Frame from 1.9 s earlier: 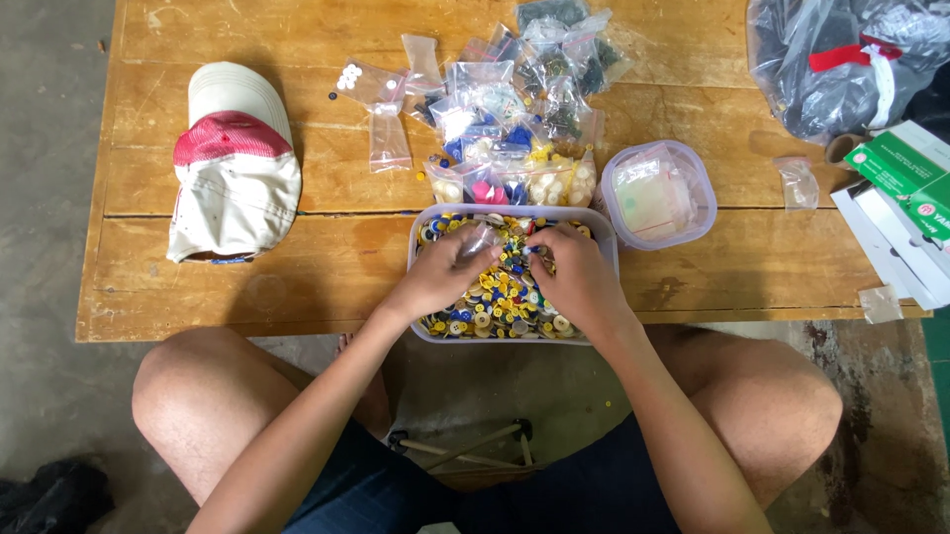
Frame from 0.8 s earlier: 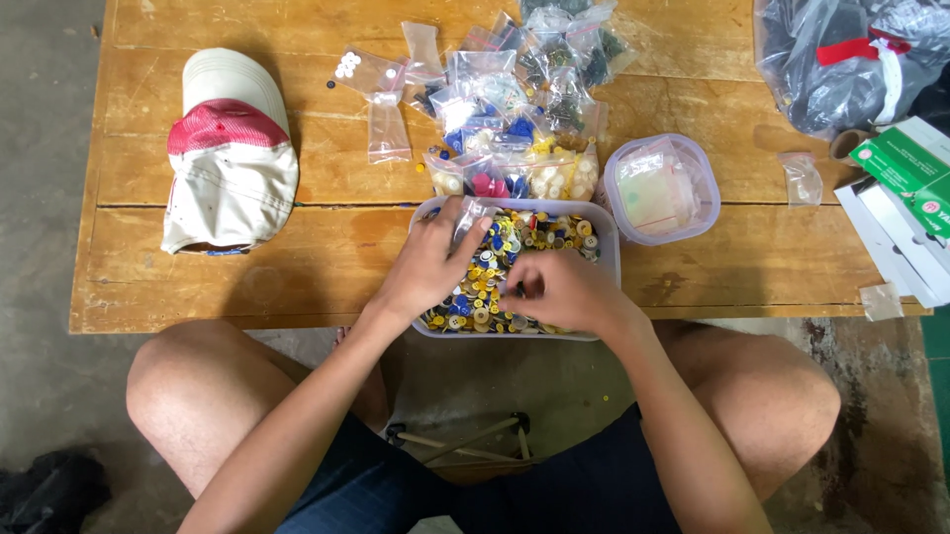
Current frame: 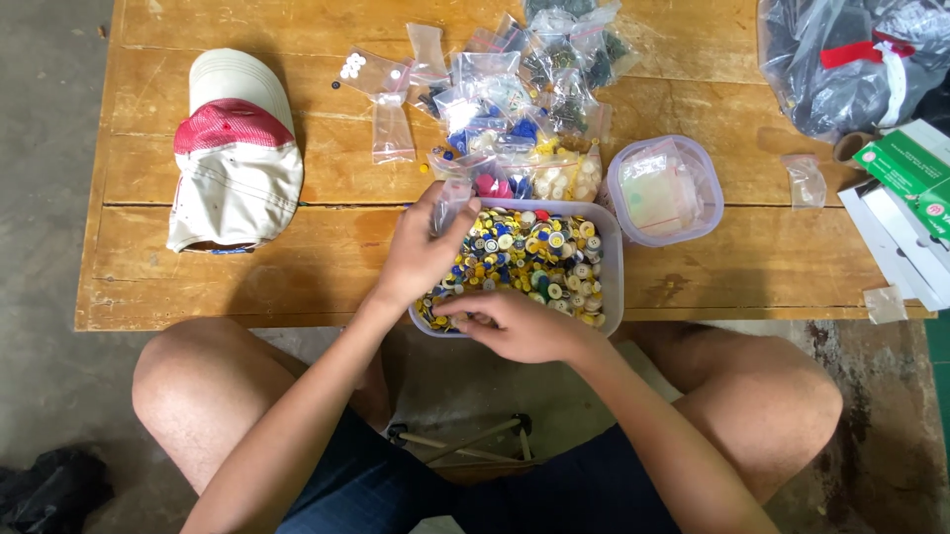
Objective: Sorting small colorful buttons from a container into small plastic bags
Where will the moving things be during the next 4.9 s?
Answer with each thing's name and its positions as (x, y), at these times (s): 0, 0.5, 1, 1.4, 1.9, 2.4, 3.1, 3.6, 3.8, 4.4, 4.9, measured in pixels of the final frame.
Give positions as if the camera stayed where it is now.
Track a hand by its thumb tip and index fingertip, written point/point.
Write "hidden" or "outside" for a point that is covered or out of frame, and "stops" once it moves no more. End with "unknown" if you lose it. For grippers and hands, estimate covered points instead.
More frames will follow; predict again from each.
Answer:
small clear zip bag: (451, 203) (451, 204) (457, 219) (447, 209) (448, 209) (466, 244) (474, 249) (477, 255) (488, 277) (476, 254) (477, 259)
left hand: (474, 199)/(478, 201) (468, 215)/(472, 201) (476, 229)/(475, 214) (475, 208)/(473, 204) (475, 210)/(472, 205) (465, 262)/(471, 235) (485, 265)/(485, 259) (457, 263)/(489, 244) (473, 286)/(505, 271) (499, 277)/(501, 251) (506, 273)/(501, 261)
right hand: (466, 327)/(434, 317) (485, 271)/(477, 263) (474, 276)/(469, 275) (486, 272)/(474, 268) (485, 278)/(474, 269) (550, 252)/(552, 248) (525, 264)/(520, 257) (533, 252)/(532, 241) (535, 269)/(525, 256) (528, 252)/(525, 248) (508, 260)/(487, 251)

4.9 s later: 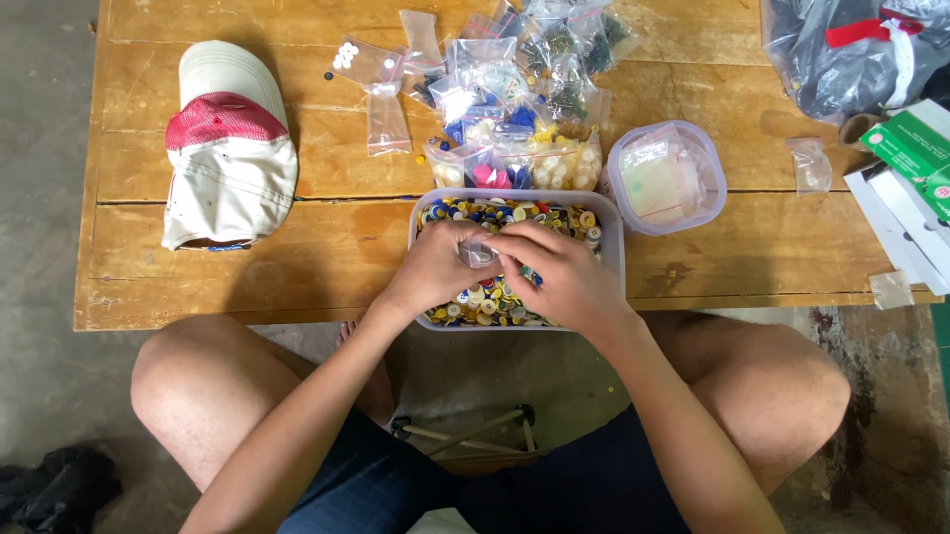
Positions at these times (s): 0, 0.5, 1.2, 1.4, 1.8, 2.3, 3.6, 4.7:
small clear zip bag: (477, 252) (465, 234) (464, 231) (480, 234) (491, 242) (473, 220) stops
small white button: hidden hidden (542, 244) (538, 227) (513, 239) hidden hidden hidden
left hand: (506, 266)/(501, 253) (504, 242)/(485, 229) (494, 212)/(475, 212) (504, 244)/(495, 228) (502, 265)/(507, 231) (489, 206)/(487, 181) (458, 177)/(496, 204) (485, 205)/(480, 216)
right hand: (508, 253)/(486, 243) (549, 217)/(539, 206) (549, 245)/(545, 241) (541, 231)/(539, 225) (525, 246)/(517, 233) (561, 246)/(553, 230) (531, 216)/(522, 207) (564, 244)/(551, 218)

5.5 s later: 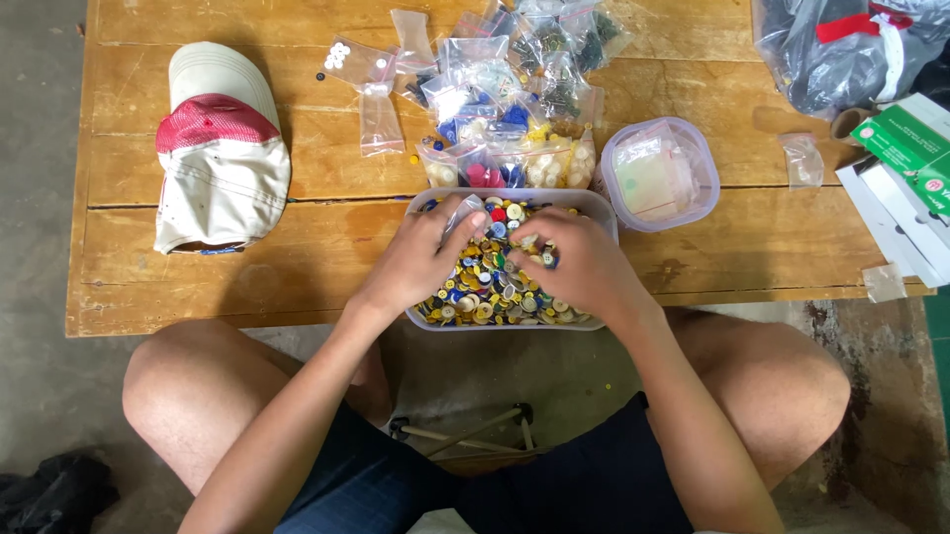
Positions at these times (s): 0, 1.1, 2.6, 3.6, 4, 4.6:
small clear zip bag: (462, 217) (473, 224) (486, 235) (466, 213) stops
left hand: (478, 209)/(476, 226) (497, 242)/(504, 223) (506, 258)/(508, 231) (484, 221)/(471, 218) (481, 230)/(462, 206) (479, 223)/(470, 200)
right hand: (515, 253)/(507, 239) (515, 243)/(506, 219) (517, 234)/(508, 224) (538, 237)/(540, 234) (509, 234)/(499, 225) (522, 236)/(520, 233)

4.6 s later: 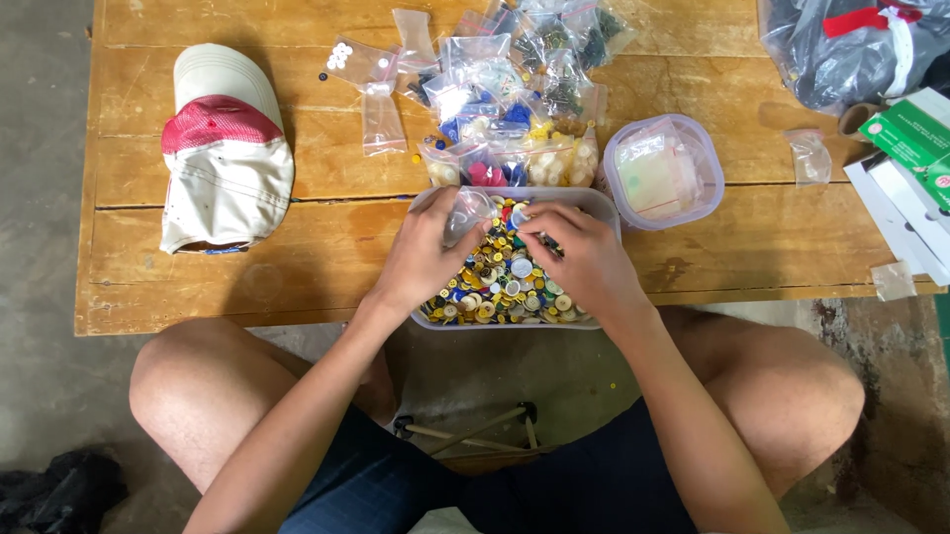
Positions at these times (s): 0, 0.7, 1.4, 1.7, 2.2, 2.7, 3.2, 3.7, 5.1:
small clear zip bag: (468, 214) (478, 233) (476, 225) (459, 219) (482, 273) (468, 236) (477, 283) (471, 251) (468, 297)
left hand: (480, 222)/(471, 199) (470, 249)/(470, 238) (469, 234)/(485, 212) (458, 225)/(475, 208) (487, 282)/(509, 285) (467, 252)/(489, 244) (466, 289)/(478, 282) (481, 251)/(499, 240) (456, 310)/(467, 300)
right hand: (524, 234)/(522, 231) (547, 231)/(550, 231) (512, 236)/(509, 225) (533, 227)/(534, 217) (525, 288)/(522, 289) (541, 254)/(546, 250) (538, 295)/(543, 307) (519, 272)/(513, 256) (533, 261)/(523, 258)

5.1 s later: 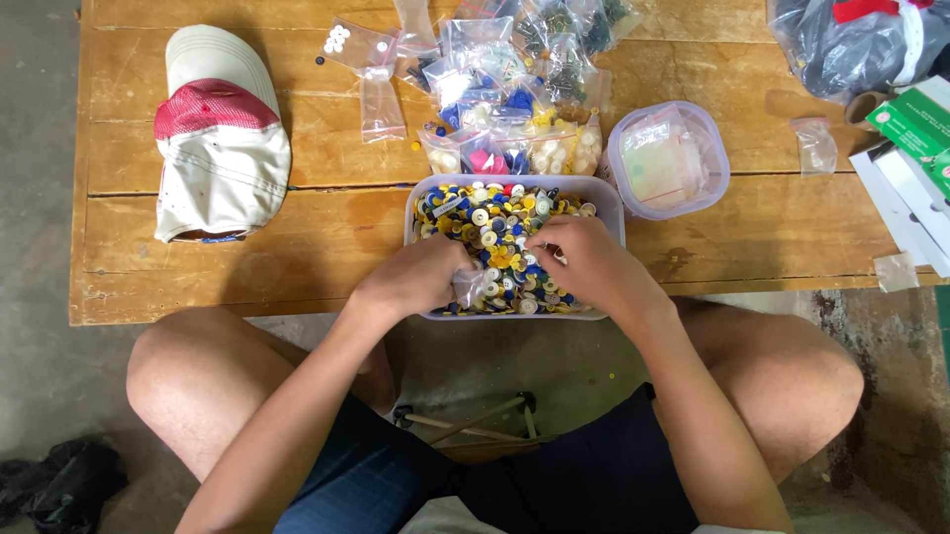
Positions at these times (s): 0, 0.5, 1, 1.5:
small clear zip bag: (469, 285) (468, 229) (455, 214) (450, 212)
white ring-shaped button: (530, 246) (508, 243) (507, 225) (510, 221)
left hand: (457, 298)/(468, 288) (495, 244)/(499, 235) (491, 233)/(495, 215) (501, 225)/(505, 216)
right hand: (535, 249)/(525, 245) (523, 248)/(517, 234) (515, 241)/(511, 221) (517, 227)/(514, 213)

